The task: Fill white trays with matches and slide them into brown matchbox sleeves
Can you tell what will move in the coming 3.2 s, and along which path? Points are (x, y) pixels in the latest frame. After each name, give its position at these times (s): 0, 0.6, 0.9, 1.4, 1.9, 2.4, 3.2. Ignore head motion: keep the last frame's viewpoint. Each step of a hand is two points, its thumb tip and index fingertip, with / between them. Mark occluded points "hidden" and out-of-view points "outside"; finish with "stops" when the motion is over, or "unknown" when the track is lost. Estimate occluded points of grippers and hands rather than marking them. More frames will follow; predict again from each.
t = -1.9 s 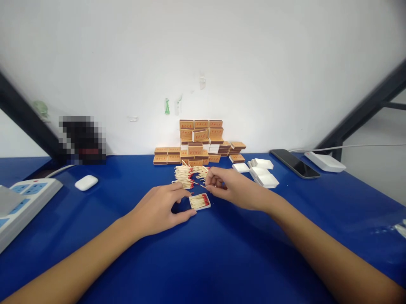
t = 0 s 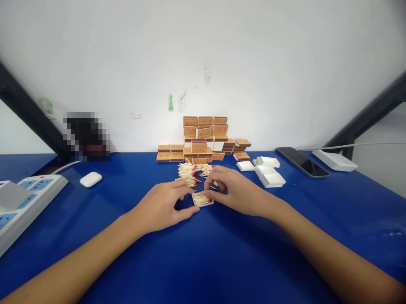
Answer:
empty white matchbox tray: (246, 166) (243, 167) (217, 171) (197, 179) (208, 187) (246, 175) hidden
brown matchbox sleeve: (242, 156) (242, 156) (242, 156) (242, 156) (242, 156) (242, 156) (204, 174)
left hand: (197, 209)/(195, 198) (199, 210)/(198, 193) (199, 199)/(197, 171) (191, 190)/(192, 177) (199, 195)/(200, 182) (196, 196)/(196, 183) (199, 197)/(195, 171)
right hand: (206, 194)/(208, 196) (244, 168)/(246, 169) (220, 175)/(220, 179) (210, 189)/(208, 185) (217, 197)/(210, 177) (242, 172)/(244, 166) (203, 180)/(218, 180)

